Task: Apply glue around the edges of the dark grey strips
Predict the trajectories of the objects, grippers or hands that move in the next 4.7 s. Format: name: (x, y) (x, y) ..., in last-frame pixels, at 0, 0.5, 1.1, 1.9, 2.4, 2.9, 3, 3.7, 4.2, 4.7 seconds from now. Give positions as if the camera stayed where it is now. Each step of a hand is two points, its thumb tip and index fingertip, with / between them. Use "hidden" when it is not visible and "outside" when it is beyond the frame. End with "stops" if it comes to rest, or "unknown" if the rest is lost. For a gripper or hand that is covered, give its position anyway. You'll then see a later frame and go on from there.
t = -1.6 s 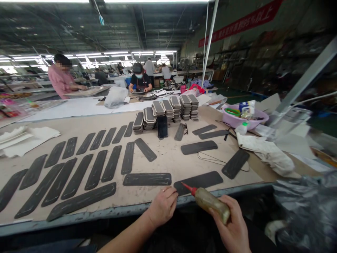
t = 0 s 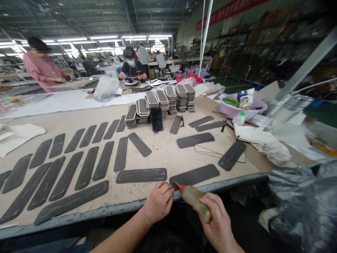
glue bottle with red nozzle: (195, 200) (205, 197) (227, 190) (232, 194) (231, 196) (225, 199) (223, 199) (199, 204) (216, 209) (237, 201)
right hand: (203, 207)/(201, 202) (211, 205)/(211, 199) (229, 195)/(236, 192) (236, 199)/(245, 193) (239, 201)/(243, 194) (231, 203)/(237, 195) (227, 206)/(235, 196) (203, 210)/(205, 202) (220, 215)/(225, 208) (237, 205)/(245, 201)

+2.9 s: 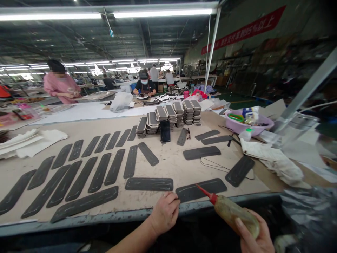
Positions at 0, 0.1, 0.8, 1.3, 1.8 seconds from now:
glue bottle with red nozzle: (233, 214) (231, 213) (206, 216) (224, 222) (244, 216)
right hand: (239, 218)/(246, 211) (235, 220)/(243, 211) (210, 222)/(212, 214) (228, 229)/(233, 222) (245, 219)/(253, 216)

